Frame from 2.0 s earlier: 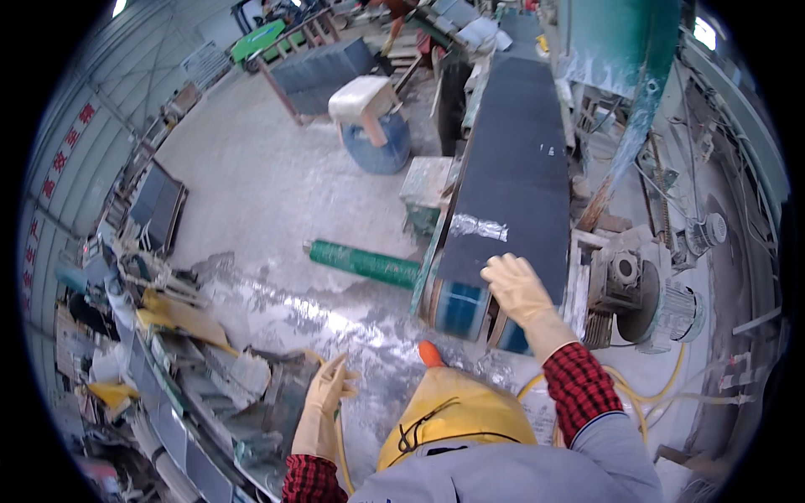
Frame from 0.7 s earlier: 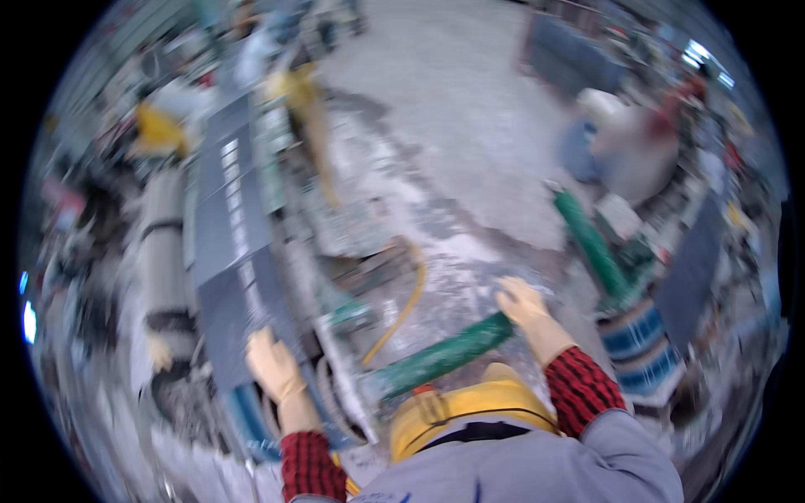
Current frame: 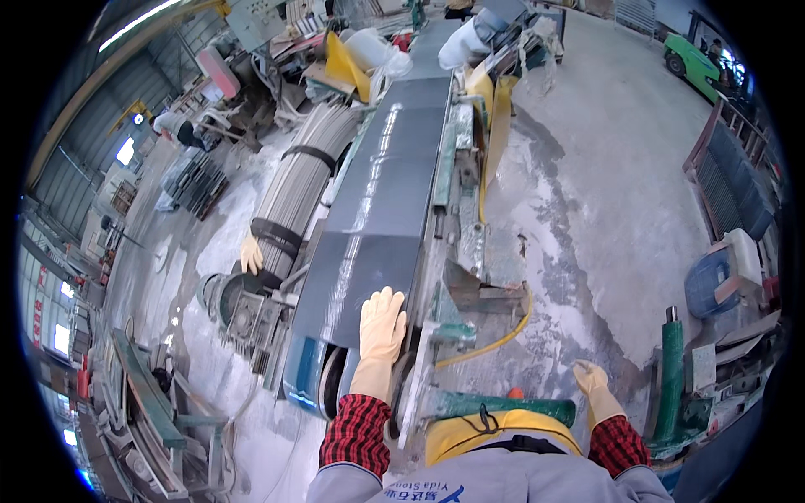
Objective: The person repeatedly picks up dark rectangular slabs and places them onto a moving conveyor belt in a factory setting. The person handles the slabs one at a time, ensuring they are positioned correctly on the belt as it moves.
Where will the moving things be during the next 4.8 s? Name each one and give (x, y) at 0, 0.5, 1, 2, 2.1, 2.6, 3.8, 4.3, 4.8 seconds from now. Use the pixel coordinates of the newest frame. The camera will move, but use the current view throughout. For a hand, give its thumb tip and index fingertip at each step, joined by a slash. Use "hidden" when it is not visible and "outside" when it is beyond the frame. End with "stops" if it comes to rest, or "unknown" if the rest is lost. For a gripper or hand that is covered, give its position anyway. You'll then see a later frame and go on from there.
left hand: (405, 314)/(402, 295) (423, 257)/(414, 238) (417, 284)/(414, 267) (362, 309)/(349, 296) (362, 309)/(350, 297) (358, 313)/(347, 301) (346, 311)/(337, 298) stops
right hand: (575, 371)/(578, 362) (590, 382)/(591, 380) (563, 357)/(567, 351) (579, 373)/(580, 368) (572, 372)/(573, 367) (559, 390)/(562, 383) (545, 397)/(545, 397) stops

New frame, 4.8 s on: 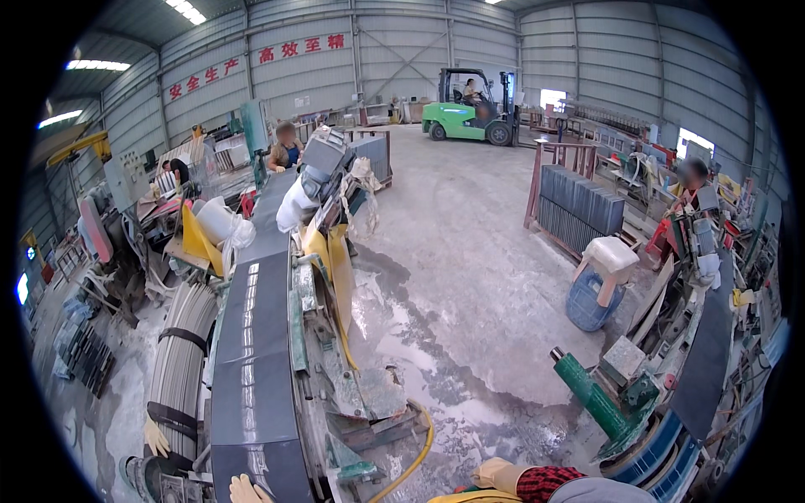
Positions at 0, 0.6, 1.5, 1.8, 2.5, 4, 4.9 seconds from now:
dark rectangular stone slab: (260, 475) (260, 475) (260, 475) (260, 475) (260, 475) (260, 475) outside
right hand: (476, 481)/(478, 480) (476, 479)/(478, 480) (476, 482)/(476, 480) (479, 482)/(480, 482) (475, 486)/(477, 487) (484, 480)/(482, 478) (383, 488)/(376, 481)

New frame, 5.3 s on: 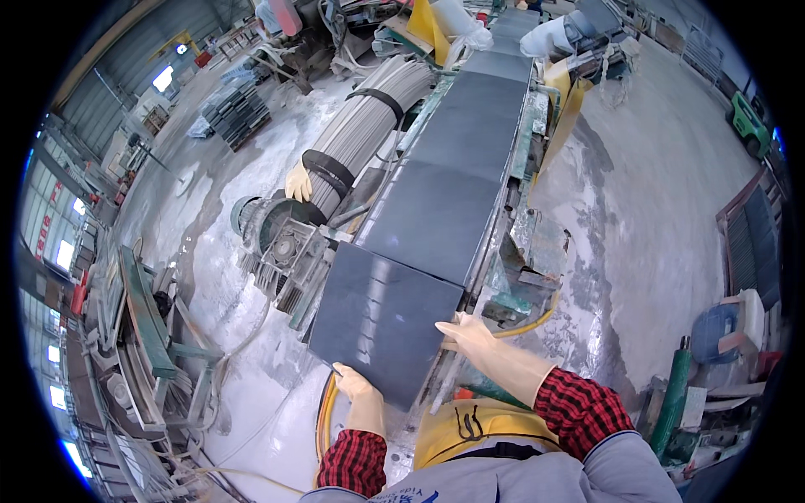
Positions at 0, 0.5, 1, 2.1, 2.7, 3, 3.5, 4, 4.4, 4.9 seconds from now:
dark rectangular stone slab: (384, 323) (468, 321) (656, 466) outside outside outside outside (699, 498) stops
left hand: (334, 362)/(343, 362) (366, 315)/(383, 308) (651, 404)/(642, 406) (673, 481)/(673, 469) (685, 464)/(684, 456) (662, 441)/(659, 432) (601, 382)/(595, 371) (465, 278)/(462, 257) (459, 275)/(461, 254) (484, 218)/(478, 198)
right hand: (435, 324)/(435, 321) (504, 410)/(496, 378) outside outside outside outside outside (611, 470)/(615, 464) (605, 405)/(606, 398) (604, 402)/(605, 396)

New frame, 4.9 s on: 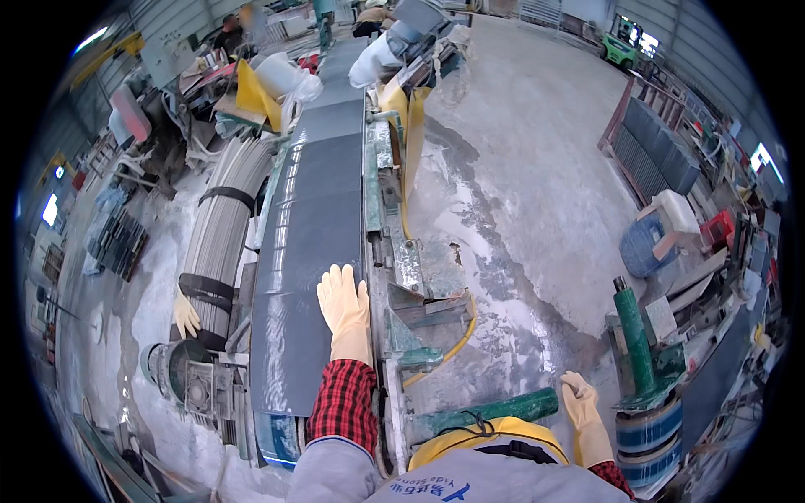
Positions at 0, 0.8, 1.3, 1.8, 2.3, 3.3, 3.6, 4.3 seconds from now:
left hand: (361, 283)/(348, 267) (366, 406)/(354, 388) (282, 402)/(264, 392) (268, 388)/(250, 378) (265, 416)/(250, 406) (316, 378)/(299, 368) (309, 382)/(292, 370) (308, 389)/(290, 377)
right hand: (564, 385)/(562, 379) (519, 362)/(514, 359) (554, 366)/(550, 364) (547, 359)/(543, 357) (538, 367)/(534, 364) (525, 387)/(520, 385) (520, 387)/(519, 386) (516, 386)/(520, 386)

